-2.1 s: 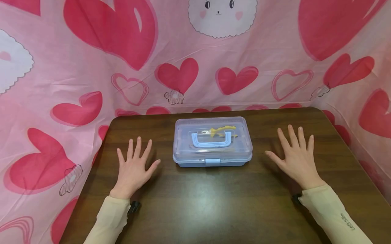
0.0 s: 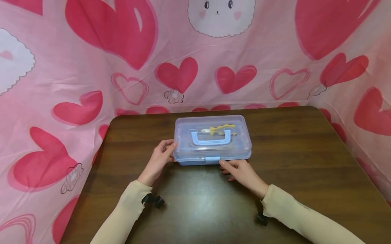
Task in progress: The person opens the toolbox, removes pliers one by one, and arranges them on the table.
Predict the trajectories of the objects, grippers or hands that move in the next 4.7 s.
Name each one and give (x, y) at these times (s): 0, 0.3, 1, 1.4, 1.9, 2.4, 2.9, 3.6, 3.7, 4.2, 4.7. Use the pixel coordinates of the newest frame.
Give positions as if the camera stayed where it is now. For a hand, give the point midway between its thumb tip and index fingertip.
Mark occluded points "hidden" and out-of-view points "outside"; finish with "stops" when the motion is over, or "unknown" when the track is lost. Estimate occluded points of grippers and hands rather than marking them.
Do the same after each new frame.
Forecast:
right hand: (220, 166) (217, 164) (216, 164) (216, 165) (217, 165) (216, 166) (218, 172) (220, 176) (220, 176) (218, 171) (233, 169)

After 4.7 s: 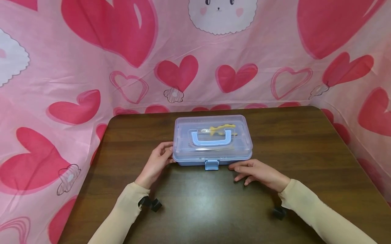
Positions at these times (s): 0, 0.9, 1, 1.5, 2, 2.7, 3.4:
left hand: (173, 147) (175, 153) (176, 152) (175, 153) (171, 149) (168, 135) (167, 115)
right hand: (234, 170) (251, 149) (250, 149) (251, 150) (253, 145) (257, 130) (256, 122)

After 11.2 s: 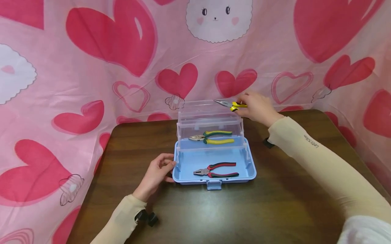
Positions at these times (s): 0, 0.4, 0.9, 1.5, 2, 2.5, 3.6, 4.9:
yellow and black needle-nose pliers: (237, 106) (255, 116) (277, 133) (300, 143) (315, 146) stops
right hand: (238, 109) (256, 118) (279, 136) (303, 145) (319, 147) (321, 148) (318, 145) (265, 138)

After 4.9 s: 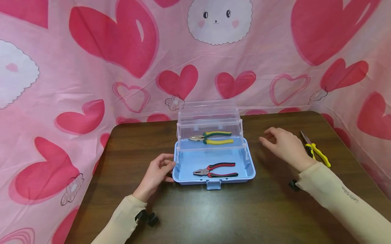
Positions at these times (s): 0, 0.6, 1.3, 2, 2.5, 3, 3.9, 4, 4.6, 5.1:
green and yellow combination pliers: (209, 138) (209, 138) (209, 138) (209, 138) (209, 139) (209, 139) (210, 139) (211, 138) (215, 132) (233, 130)
right hand: (264, 138) (244, 139) (220, 139) (211, 141) (208, 141) (210, 142) (210, 141) (211, 141) (217, 135) (237, 134)

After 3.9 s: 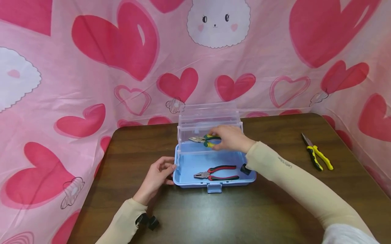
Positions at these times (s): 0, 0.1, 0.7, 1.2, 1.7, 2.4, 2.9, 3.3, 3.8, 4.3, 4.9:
green and yellow combination pliers: (210, 141) (211, 140) (215, 134) (233, 132) (254, 137) (283, 146) (289, 150) stops
right hand: (210, 143) (212, 143) (217, 137) (237, 136) (258, 141) (286, 149) (294, 154) stops

